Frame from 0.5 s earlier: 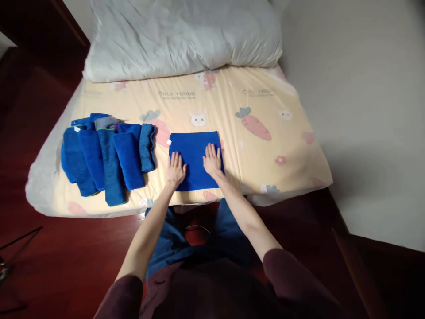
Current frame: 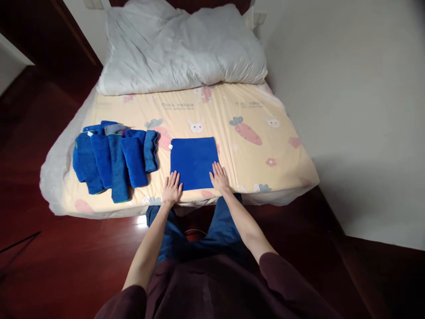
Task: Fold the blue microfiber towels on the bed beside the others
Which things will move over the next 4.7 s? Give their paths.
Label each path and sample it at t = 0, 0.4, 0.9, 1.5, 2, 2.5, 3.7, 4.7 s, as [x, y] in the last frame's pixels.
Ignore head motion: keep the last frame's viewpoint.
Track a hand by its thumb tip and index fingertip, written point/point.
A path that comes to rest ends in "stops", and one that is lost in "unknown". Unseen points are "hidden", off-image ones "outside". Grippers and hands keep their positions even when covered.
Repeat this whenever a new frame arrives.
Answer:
blue microfiber towel: [195, 163] [195, 163] [195, 163] [195, 163] [195, 162] [194, 169] [193, 173] [193, 173]
left hand: [182, 184]/[179, 173] [191, 194]/[192, 183] [167, 199]/[171, 188] [174, 192]/[177, 186] [175, 189]/[181, 185] [168, 199]/[173, 193] [170, 194]/[169, 197] [170, 193]/[168, 195]
right hand: [211, 172]/[213, 163] [201, 189]/[200, 178] [224, 191]/[221, 181] [223, 185]/[218, 179] [221, 185]/[214, 181] [222, 194]/[215, 190] [219, 189]/[218, 189] [218, 186]/[218, 187]

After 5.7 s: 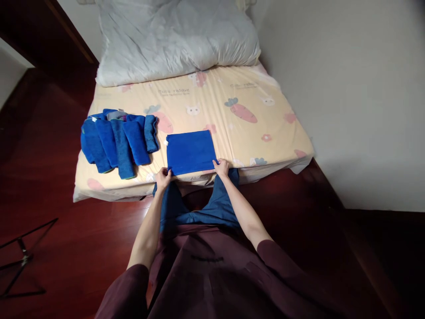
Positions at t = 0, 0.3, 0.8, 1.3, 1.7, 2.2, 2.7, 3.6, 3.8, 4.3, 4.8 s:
left hand: [170, 170]/[169, 171] [170, 170]/[169, 170] [177, 176]/[180, 166] [173, 177]/[174, 165] [172, 171]/[177, 166] [168, 173]/[173, 166] [170, 168]/[169, 169] [168, 165]/[168, 169] stops
right hand: [214, 160]/[215, 162] [213, 161]/[215, 162] [208, 172]/[203, 165] [211, 169]/[206, 162] [214, 167]/[206, 163] [217, 165]/[210, 160] [214, 162]/[212, 160] [212, 155]/[213, 160] [213, 155]/[214, 160] stops

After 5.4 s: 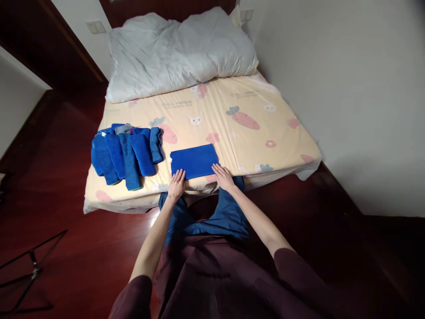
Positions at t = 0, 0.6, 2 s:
left hand: [184, 181]/[186, 170] [177, 179]/[183, 171] [174, 179]/[173, 179]
right hand: [216, 175]/[210, 166] [218, 172]/[208, 167] [216, 166]/[222, 170]

